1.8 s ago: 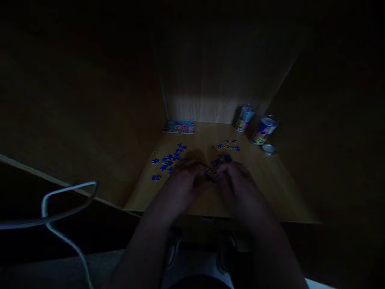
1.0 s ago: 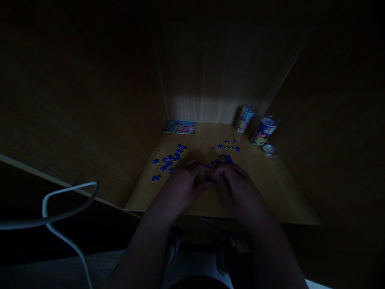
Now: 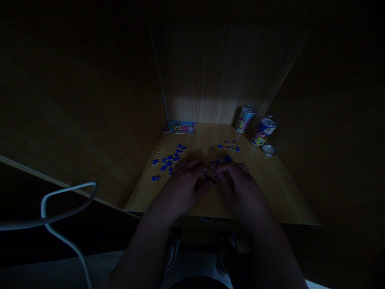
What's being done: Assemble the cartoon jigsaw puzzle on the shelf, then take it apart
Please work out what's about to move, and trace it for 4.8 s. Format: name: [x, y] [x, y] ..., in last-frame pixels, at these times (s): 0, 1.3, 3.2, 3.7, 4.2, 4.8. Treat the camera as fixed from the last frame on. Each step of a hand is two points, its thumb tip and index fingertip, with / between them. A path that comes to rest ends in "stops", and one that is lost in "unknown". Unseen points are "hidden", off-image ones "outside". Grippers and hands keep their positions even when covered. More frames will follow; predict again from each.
right hand: [220, 175]/[216, 177] [218, 176]/[211, 172] [245, 178]/[232, 174] [246, 178]/[231, 173] [243, 178]/[232, 174] [242, 178]/[232, 176]

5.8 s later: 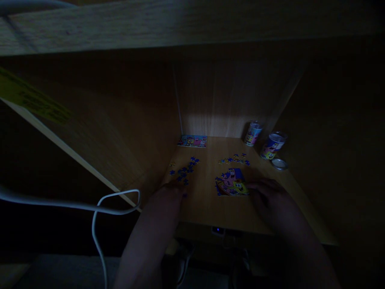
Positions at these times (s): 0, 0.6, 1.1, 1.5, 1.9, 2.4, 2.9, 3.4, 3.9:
partly assembled cartoon jigsaw puzzle: [232, 183] [232, 183] [230, 183] [222, 191] [222, 193] [222, 193] [226, 191] [230, 188] [230, 186]
small blue jigsaw piece: [184, 194] [207, 184] [210, 181] [210, 178] [213, 179] [211, 179] hidden hidden hidden
left hand: [173, 199]/[187, 198] [197, 184]/[205, 182] [207, 184]/[207, 185] [207, 176]/[211, 177] [209, 178]/[215, 180] [209, 179]/[214, 180] [206, 181]/[215, 181] [230, 204]/[231, 185] [229, 200]/[230, 185]
right hand: [254, 191]/[244, 188] [254, 191]/[244, 188] [252, 192]/[240, 187] [247, 198]/[234, 195] [246, 199]/[232, 196] [246, 199]/[231, 196] [247, 195]/[233, 191] [249, 194]/[240, 197] [250, 189]/[242, 189]

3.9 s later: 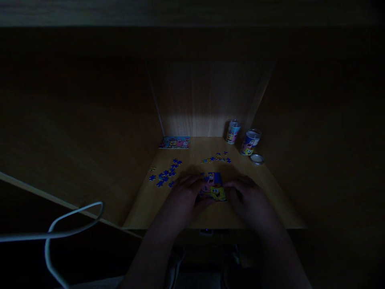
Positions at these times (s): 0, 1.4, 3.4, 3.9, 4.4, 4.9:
left hand: [211, 201]/[212, 186] [207, 194]/[203, 181] [162, 187]/[170, 186] [162, 185]/[168, 186] [165, 186]/[166, 185] [150, 186]/[164, 178]
right hand: [231, 187]/[224, 189] [215, 159]/[211, 160] [222, 151]/[222, 151] [220, 150]/[218, 151] stops

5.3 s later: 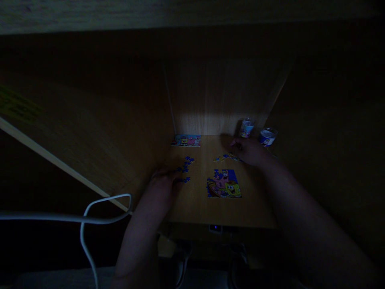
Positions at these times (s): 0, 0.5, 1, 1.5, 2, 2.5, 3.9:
small blue jigsaw piece: [180, 181] [180, 181] [180, 181] [186, 180] [221, 174] stops
left hand: [179, 181]/[184, 179] [179, 182]/[181, 183] [178, 182]/[177, 181] [186, 181]/[185, 185] [223, 181]/[221, 179] [221, 179]/[216, 177] [221, 183]/[223, 185]
right hand: [233, 147]/[230, 148] [233, 148]/[229, 148] [238, 140]/[235, 139] [238, 137]/[235, 136] [223, 167]/[223, 169] [225, 177]/[221, 175] [220, 173]/[220, 170]

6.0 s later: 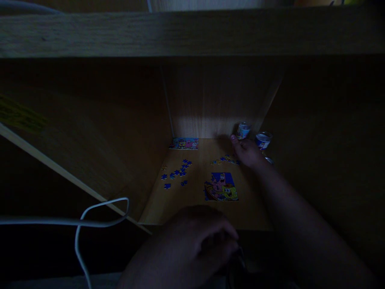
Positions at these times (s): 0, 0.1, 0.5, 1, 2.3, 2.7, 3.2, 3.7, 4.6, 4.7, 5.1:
small blue jigsaw piece: [184, 183] [186, 182] [189, 180] [193, 178] [207, 176] [203, 173] [198, 169] stops
small blue jigsaw piece: [164, 177] [164, 177] [164, 177] [164, 177] [164, 177] [164, 177] hidden hidden [196, 180] [198, 180] [201, 179]
left hand: [226, 238]/[238, 244] [194, 198]/[201, 202] [183, 187]/[188, 184] [184, 183]/[194, 178] [203, 183]/[211, 177] [203, 182]/[209, 175] [164, 188]/[173, 180] [169, 191]/[177, 184] [194, 179]/[198, 181] [195, 180]/[201, 182] [200, 182]/[203, 182]
right hand: [230, 136]/[238, 155] [230, 136]/[238, 155] [230, 135]/[237, 155] [234, 150]/[239, 147] [219, 179]/[220, 175] stops

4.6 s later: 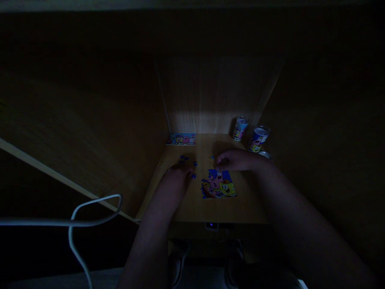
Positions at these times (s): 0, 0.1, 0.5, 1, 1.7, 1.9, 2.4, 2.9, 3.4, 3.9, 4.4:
small blue jigsaw piece: [194, 176] [195, 176] [198, 174] [204, 172] stops
left hand: [191, 174]/[195, 177] [193, 175]/[199, 177] [197, 177]/[200, 177] [202, 176]/[204, 175] [204, 175]/[204, 174] [205, 176]/[207, 178] [204, 178]/[211, 181] [199, 173]/[205, 174] [155, 192]/[164, 184] [168, 186]/[170, 188] [192, 177]/[189, 181]

